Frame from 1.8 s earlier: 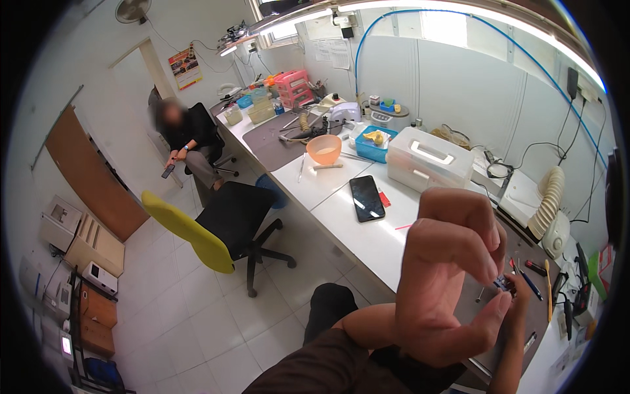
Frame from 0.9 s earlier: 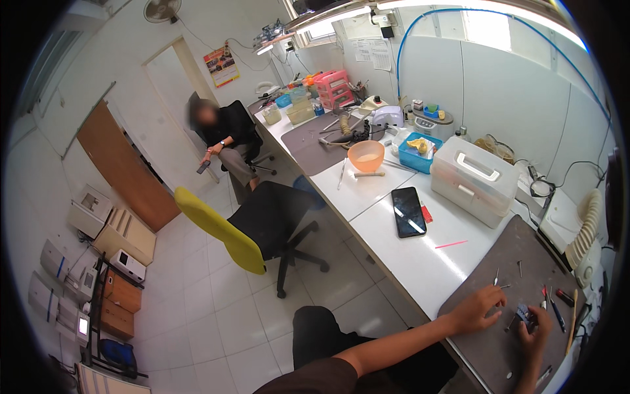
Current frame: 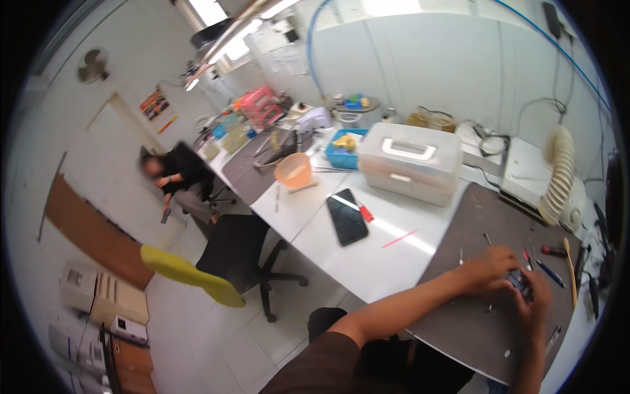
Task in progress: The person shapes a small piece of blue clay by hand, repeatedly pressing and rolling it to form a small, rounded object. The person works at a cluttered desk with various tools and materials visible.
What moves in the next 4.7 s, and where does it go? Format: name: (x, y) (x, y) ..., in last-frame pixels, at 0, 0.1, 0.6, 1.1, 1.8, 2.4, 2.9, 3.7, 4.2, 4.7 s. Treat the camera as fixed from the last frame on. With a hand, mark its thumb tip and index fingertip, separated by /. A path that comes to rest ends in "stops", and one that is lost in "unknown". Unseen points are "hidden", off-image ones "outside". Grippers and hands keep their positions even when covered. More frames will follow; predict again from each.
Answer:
blue dental model with a cream tooth crown: (516, 283) (510, 277) (504, 281) (508, 279) (508, 283) (507, 284) (504, 280) (504, 283) (505, 284) (496, 279)
plain blue dental model: (520, 277) (513, 272) (507, 275) (510, 273) (510, 277) (509, 278) (509, 273) (506, 277) (509, 277) (502, 274)
left hand: (504, 290)/(515, 266) (501, 281)/(513, 260) (497, 284)/(508, 265) (500, 283)/(509, 263) (501, 288)/(510, 268) (498, 290)/(507, 266) (497, 286)/(508, 265) (493, 288)/(507, 267) stops
right hand: (516, 291)/(524, 272) (510, 287)/(517, 264) (505, 290)/(516, 268) (509, 289)/(521, 265) (508, 292)/(521, 268) (506, 295)/(522, 268) (507, 292)/(515, 280) (503, 295)/(517, 276) (500, 296)/(520, 270) (498, 299)/(518, 275)

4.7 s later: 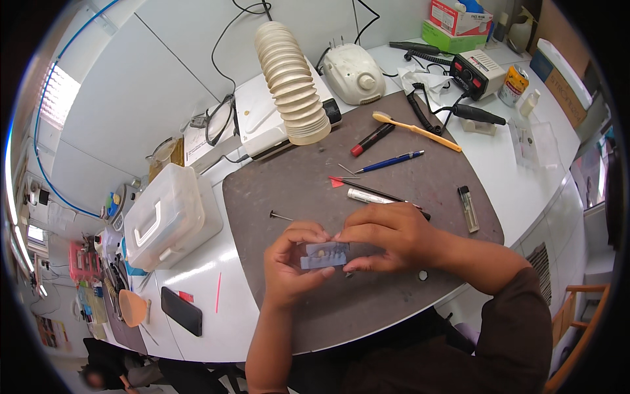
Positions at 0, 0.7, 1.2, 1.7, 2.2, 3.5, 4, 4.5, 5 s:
blue dental model with a cream tooth crown: (323, 260) (335, 267) (334, 264) (331, 233) (323, 243) (338, 203) (335, 207) (337, 217) (316, 226)
plain blue dental model: (326, 248) (331, 258) (331, 252) (333, 223) (345, 207) (381, 174) (388, 160) (390, 173) (342, 227)
left hand: (334, 270)/(319, 239) (347, 279)/(332, 252) (344, 273)/(332, 242) (333, 240)/(331, 222) (320, 256)/(313, 234) (319, 202)/(327, 184) (323, 200)/(329, 192) (329, 208)/(335, 200) (310, 230)/(317, 216)
right hand: (349, 270)/(342, 235) (352, 268)/(345, 246) (355, 267)/(349, 249) (350, 234)/(351, 221) (360, 218)/(360, 201) (394, 170)/(395, 173) (401, 159)/(393, 154) (384, 184)/(379, 175) (356, 230)/(343, 215)

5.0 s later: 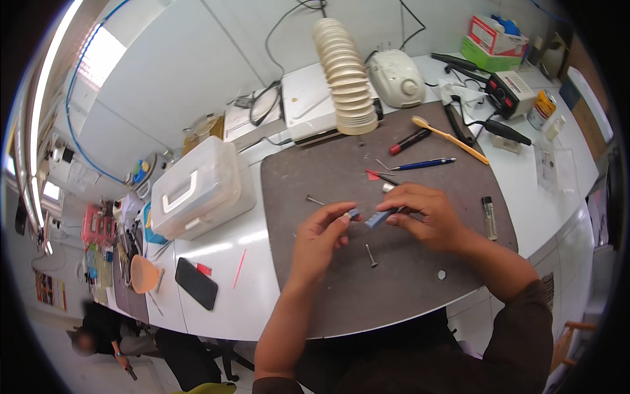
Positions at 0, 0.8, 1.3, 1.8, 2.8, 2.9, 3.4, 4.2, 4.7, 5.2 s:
blue dental model with a cream tooth crown: (352, 214) (374, 230) (375, 229) (378, 231) (380, 243) (374, 245) (369, 242) stops
plain blue dental model: (378, 218) (382, 233) (377, 236) (380, 237) (381, 230) (377, 233) (371, 235) (372, 232) (372, 230) (372, 237)
left hand: (347, 217)/(354, 205) (371, 234)/(377, 218) (378, 246)/(380, 213) (379, 248)/(372, 221) (373, 247)/(366, 240) (373, 249)/(359, 244) (377, 250)/(353, 244) (372, 251)/(360, 240) (376, 247)/(364, 235) (378, 243)/(357, 242)
right hand: (390, 223)/(381, 206) (388, 240)/(386, 225) (390, 241)/(390, 226) (388, 243)/(381, 216) (383, 249)/(383, 214) (381, 249)/(383, 215) (379, 250)/(387, 219) stops

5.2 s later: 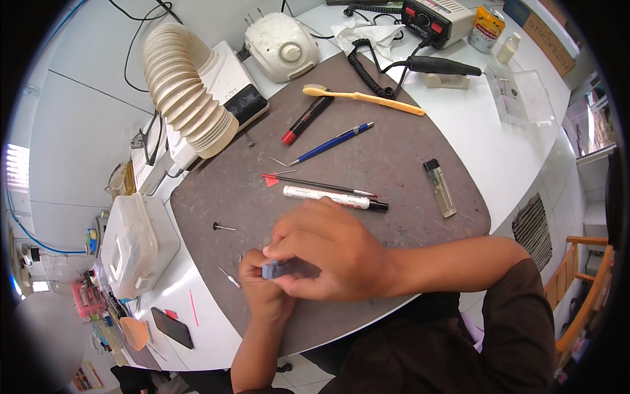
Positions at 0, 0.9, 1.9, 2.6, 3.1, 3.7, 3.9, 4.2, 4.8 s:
blue dental model with a cream tooth crown: (273, 272) (311, 234) (322, 213) (288, 253) (287, 249) (286, 260) stops
plain blue dental model: (275, 264) (306, 225) (321, 205) (282, 245) (282, 240) (280, 250) stops
left hand: (290, 264)/(270, 266) (313, 256)/(302, 240) (315, 236)/(303, 219) (296, 264)/(265, 238) (292, 265)/(276, 253) (293, 271)/(273, 265) (291, 273)/(274, 270) (290, 272)/(277, 272) (294, 278)/(273, 276)
right hand: (286, 278)/(273, 254) (313, 251)/(296, 221) (329, 214)/(320, 199) (308, 261)/(296, 249) (305, 256)/(299, 243) (303, 268)/(292, 254) (303, 269)/(295, 255) (307, 269)/(300, 257) (304, 275)/(297, 259)

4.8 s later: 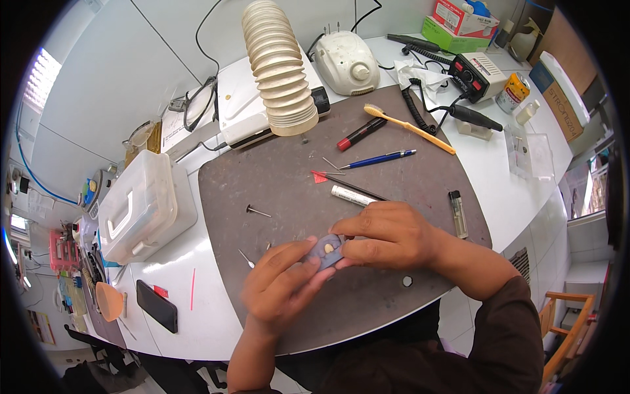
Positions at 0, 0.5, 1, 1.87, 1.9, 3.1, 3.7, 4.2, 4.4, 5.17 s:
blue dental model with a cream tooth crown: (330, 254) (329, 259) (321, 269) hidden hidden hidden (316, 314) (319, 315) (323, 313) (340, 307)
plain blue dental model: (326, 243) (326, 248) (320, 258) hidden hidden hidden hidden hidden hidden hidden
left hand: (329, 270)/(313, 264) (329, 271)/(315, 272) (332, 275)/(306, 289) (316, 266)/(317, 259) (315, 265)/(316, 259) (311, 283)/(291, 272) (291, 287)/(300, 288) (314, 292)/(286, 288) (314, 296)/(286, 295) (330, 311)/(305, 293)
right hand: (343, 267)/(345, 249) (343, 265)/(339, 249) (348, 257)/(331, 255) (345, 258)/(323, 257) (347, 257)/(323, 258) (349, 301)/(342, 285) (357, 315)/(343, 303) (354, 310)/(342, 301) (351, 316)/(338, 309) (361, 316)/(349, 305)

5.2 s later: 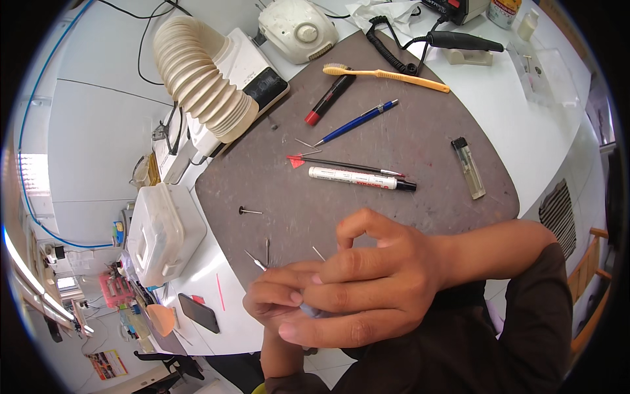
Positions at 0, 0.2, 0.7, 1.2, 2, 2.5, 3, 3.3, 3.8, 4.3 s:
blue dental model with a cream tooth crown: (310, 310) (312, 311) (301, 305) (302, 279) (308, 269) (322, 274) (315, 241) stops
plain blue dental model: hidden hidden (293, 302) (293, 279) (299, 269) (311, 267) (311, 232) (318, 234) (319, 245) (323, 252)
left hand: (308, 311)/(289, 292) (316, 306)/(289, 289) (315, 298)/(286, 271) (282, 292)/(294, 255) (299, 286)/(293, 242) (316, 284)/(306, 243) (321, 255)/(303, 231) (321, 253)/(303, 234) (329, 262)/(306, 245) (326, 261)/(308, 247)
right hand: (326, 323)/(289, 321) (323, 321)/(292, 328) (315, 314)/(286, 286) (319, 300)/(285, 256) (323, 296)/(288, 241) (319, 276)/(298, 253) (324, 243)/(310, 223) (329, 241)/(313, 221) (328, 245)/(317, 227) (333, 248)/(314, 238)

